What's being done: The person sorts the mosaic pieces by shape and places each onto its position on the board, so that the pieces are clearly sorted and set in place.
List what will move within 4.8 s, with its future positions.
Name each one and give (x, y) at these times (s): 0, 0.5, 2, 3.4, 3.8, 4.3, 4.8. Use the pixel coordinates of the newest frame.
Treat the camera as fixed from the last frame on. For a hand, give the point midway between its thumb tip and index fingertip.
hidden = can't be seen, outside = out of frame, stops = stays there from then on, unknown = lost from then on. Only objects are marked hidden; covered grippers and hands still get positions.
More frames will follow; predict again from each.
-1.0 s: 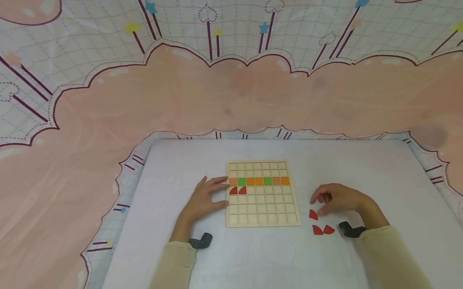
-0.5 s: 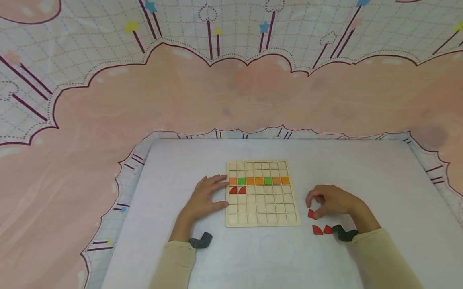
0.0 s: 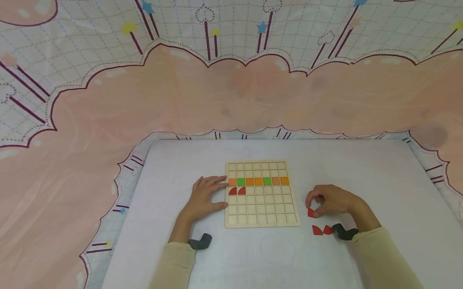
red quarter-circle mosaic piece: (311, 214) (311, 212) (268, 188) (251, 189) stops
right hand: (305, 212) (305, 212) (260, 189) (244, 188) (245, 190) stops

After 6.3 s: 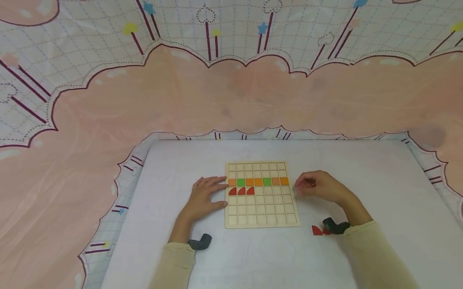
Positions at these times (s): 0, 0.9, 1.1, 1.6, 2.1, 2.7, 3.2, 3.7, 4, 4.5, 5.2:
red quarter-circle mosaic piece: (316, 230) (316, 230) (317, 231) (313, 228) (306, 209) (302, 207) (303, 203) (297, 193) (292, 193) (279, 190) (268, 186)
red quarter-circle mosaic piece: (326, 231) (326, 231) (326, 230) (317, 218) (315, 211) stops
right hand: (291, 190) (313, 227) (312, 227) (308, 220) (303, 208) (298, 208) (296, 204) (288, 196) (284, 194) (274, 190) (263, 185)

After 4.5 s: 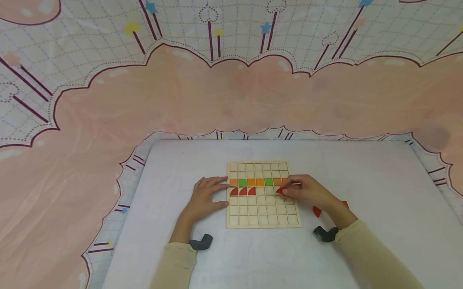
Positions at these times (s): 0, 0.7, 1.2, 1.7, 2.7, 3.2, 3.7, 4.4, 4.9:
red quarter-circle mosaic piece: (281, 191) (270, 187) (264, 188) (262, 189) stops
right hand: (276, 191) (265, 186) (259, 187) (258, 189) (257, 190) (257, 191) (258, 192) (260, 190) (278, 191)

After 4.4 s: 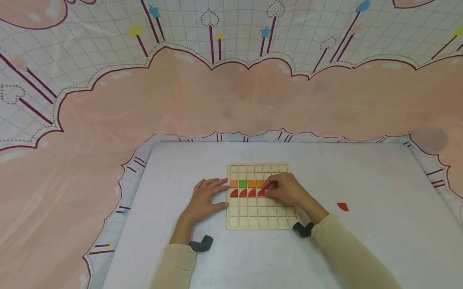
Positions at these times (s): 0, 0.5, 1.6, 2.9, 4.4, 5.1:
red quarter-circle mosaic piece: (316, 213) (316, 213) (316, 214) (313, 208) (297, 197) (275, 192)
right hand: (260, 191) (278, 192) (308, 210) (308, 208) (291, 198) (271, 189)

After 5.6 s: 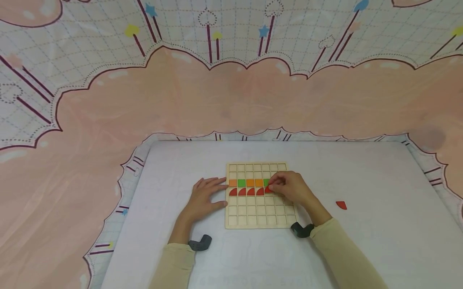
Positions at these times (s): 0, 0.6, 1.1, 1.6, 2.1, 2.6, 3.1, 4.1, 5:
red quarter-circle mosaic piece: (341, 205) (341, 205) (341, 205) (341, 205) (341, 205) (341, 205) (341, 205) (341, 205) (334, 191)
right hand: (264, 186) (265, 189) (265, 189) (265, 192) (266, 191) (267, 191) (281, 190) (336, 201) (330, 192)

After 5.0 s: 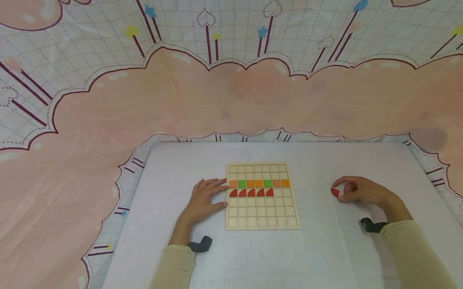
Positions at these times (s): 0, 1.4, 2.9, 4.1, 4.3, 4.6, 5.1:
red quarter-circle mosaic piece: (335, 192) (337, 194) (309, 191) (282, 189) (280, 189) stops
right hand: (331, 193) (332, 197) (304, 191) (278, 187) (276, 186) stops

